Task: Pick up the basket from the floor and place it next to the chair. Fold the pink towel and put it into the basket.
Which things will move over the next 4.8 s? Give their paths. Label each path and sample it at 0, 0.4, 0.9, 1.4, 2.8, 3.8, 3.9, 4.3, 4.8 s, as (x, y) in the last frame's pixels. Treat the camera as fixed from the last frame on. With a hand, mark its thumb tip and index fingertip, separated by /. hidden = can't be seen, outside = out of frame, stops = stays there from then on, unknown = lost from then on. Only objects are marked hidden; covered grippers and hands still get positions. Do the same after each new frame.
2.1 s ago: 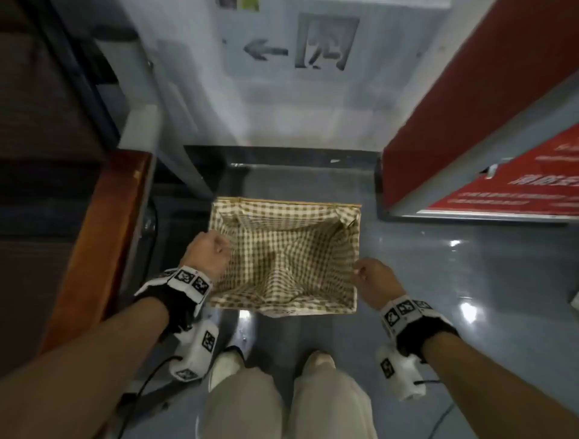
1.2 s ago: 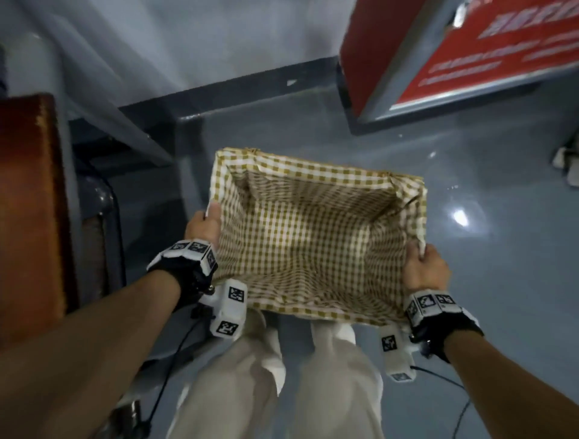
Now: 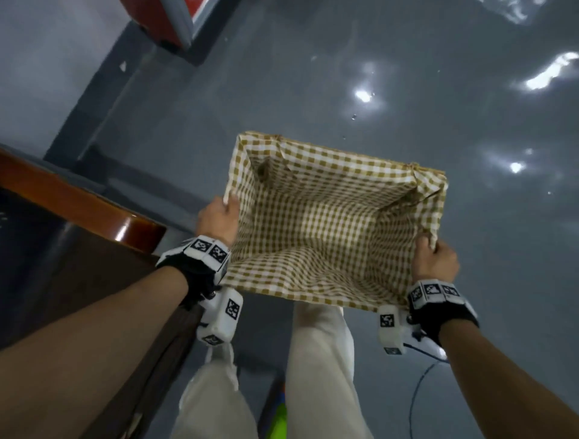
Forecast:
basket with checkered lining: (329, 224) (317, 318) (322, 330) (305, 328) hidden hidden hidden hidden hidden
left hand: (231, 191)/(224, 209) (218, 259)/(220, 266) (256, 288)/(255, 288) (260, 300)/(251, 293) outside outside outside outside outside
right hand: (425, 239)/(421, 256) (421, 357)/(411, 374) (394, 360)/(385, 370) (361, 352)/(355, 359) outside outside outside outside (37, 437)/(6, 416)

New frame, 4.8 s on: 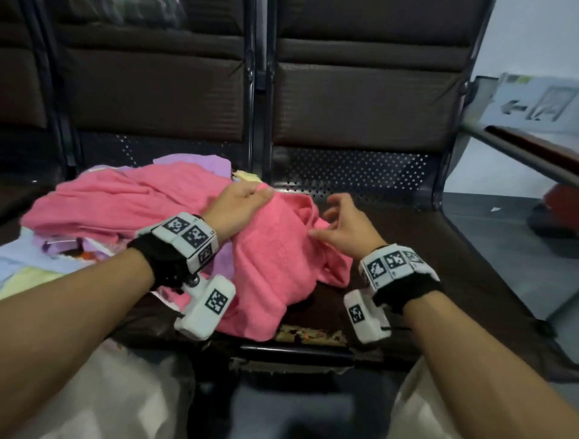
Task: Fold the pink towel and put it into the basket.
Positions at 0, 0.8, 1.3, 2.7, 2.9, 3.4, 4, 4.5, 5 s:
pink towel: (280, 258) (291, 230) (296, 265) (300, 247) (309, 242) (297, 233) (298, 247) (301, 248) (285, 249)
left hand: (272, 187)/(274, 203) (247, 149)/(254, 149) (304, 241)/(303, 237) (305, 211)/(307, 212) (295, 211)/(297, 221) (288, 147)/(288, 156) (295, 185)/(300, 186) (301, 184)/(310, 182) (243, 184)/(260, 188)
right hand: (307, 232)/(326, 202) (361, 173)/(358, 170) (366, 263)/(376, 254) (350, 186)/(340, 183) (358, 183)/(350, 181) (326, 180)/(322, 170) (300, 189)/(300, 187) (303, 191)/(310, 199) (329, 261)/(346, 264)

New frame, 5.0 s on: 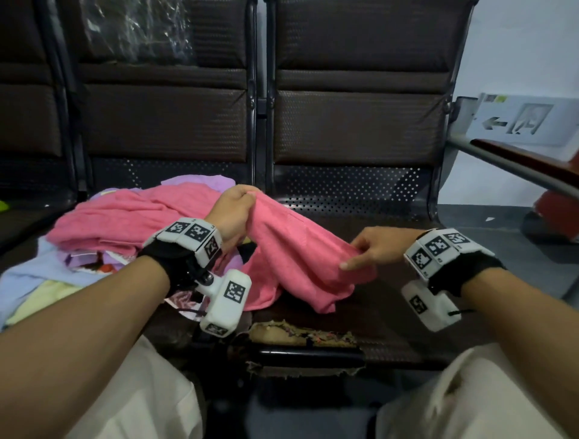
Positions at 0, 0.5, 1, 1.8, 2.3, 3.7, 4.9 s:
pink towel: (294, 255) (299, 273) (297, 269) (341, 191) (329, 237) (323, 275) (311, 275)
left hand: (253, 196)/(269, 199) (229, 192)/(240, 202) (228, 224)/(231, 218) (206, 92)/(215, 93) (235, 130)/(242, 128) (307, 217)/(317, 216) (270, 224)/(289, 212)
right hand: (336, 265)/(351, 269) (399, 275)/(391, 269) (389, 239)/(398, 241) (476, 63)/(472, 69) (443, 139)/(440, 148) (318, 219)/(323, 217) (350, 230)/(339, 217)

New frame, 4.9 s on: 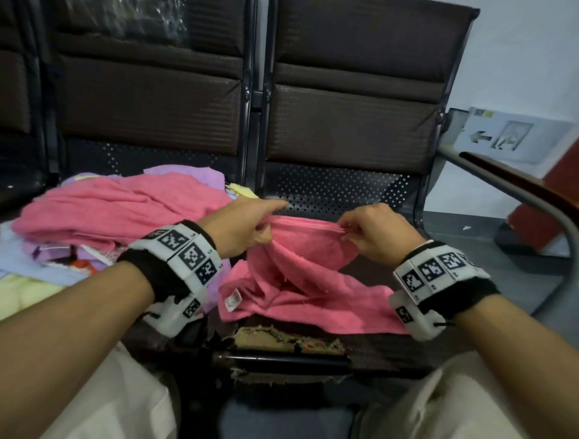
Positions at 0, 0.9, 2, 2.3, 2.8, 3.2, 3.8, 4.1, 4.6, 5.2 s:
pink towel: (303, 281) (310, 278) (365, 112) (361, 320) (345, 311) (326, 287) (323, 284) (322, 289) (336, 289) (325, 278)
left hand: (265, 226)/(284, 214) (269, 200)/(272, 197) (298, 50)/(309, 53) (308, 256)/(321, 254) (299, 256)/(305, 251) (294, 248)/(295, 237) (304, 268)/(296, 249) (279, 266)/(279, 247) (302, 305)/(302, 295) (299, 267)/(291, 265)
right hand: (345, 236)/(334, 222) (362, 212)/(344, 209) (406, 91)/(407, 94) (385, 264)/(385, 265) (374, 265)/(390, 282) (352, 253)/(359, 248) (352, 316)/(336, 297) (355, 321)/(337, 298) (355, 293)/(353, 296) (353, 272)/(357, 267)

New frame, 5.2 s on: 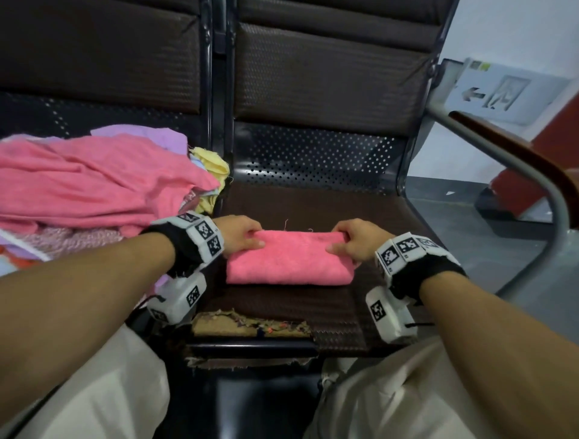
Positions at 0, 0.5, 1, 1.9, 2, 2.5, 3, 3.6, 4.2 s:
pink towel: (290, 258) (280, 264) (367, 214) outside outside outside outside hidden hidden
left hand: (266, 244)/(258, 240) (267, 270)/(255, 257) (371, 203)/(351, 103) outside outside outside (485, 346)/(488, 351) (165, 171)/(175, 167) (118, 205)/(120, 178)
right hand: (325, 248)/(330, 242) (304, 238)/(312, 239) (383, 157)/(373, 110) outside outside outside (534, 381)/(520, 369) (234, 164)/(230, 167) (137, 192)/(145, 195)

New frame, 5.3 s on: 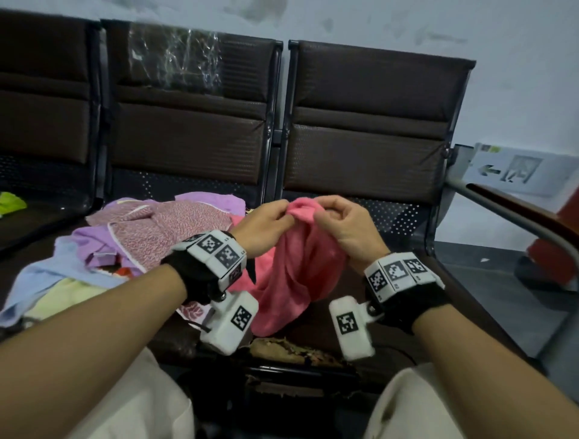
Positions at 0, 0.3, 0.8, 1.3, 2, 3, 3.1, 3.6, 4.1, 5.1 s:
pink towel: (294, 267) (286, 265) (311, 238) (309, 292) (300, 289) (291, 264) (292, 264) (295, 271) (305, 271) (272, 271)
left hand: (295, 215)/(297, 223) (283, 203)/(291, 214) (282, 179)/(283, 192) (280, 274)/(278, 254) (263, 276)/(265, 273) (279, 205)/(289, 207) (279, 206)/(292, 206) (288, 223)/(288, 222) (305, 220)/(310, 224) (210, 196)/(215, 201)
right hand: (304, 215)/(307, 208) (316, 281)/(327, 276) (362, 196)/(357, 193) (344, 294)/(354, 291) (349, 294)/(353, 300) (305, 218)/(310, 218) (308, 225)/(305, 226) (302, 230)/(301, 233) (310, 222)/(312, 224) (325, 297)/(349, 285)

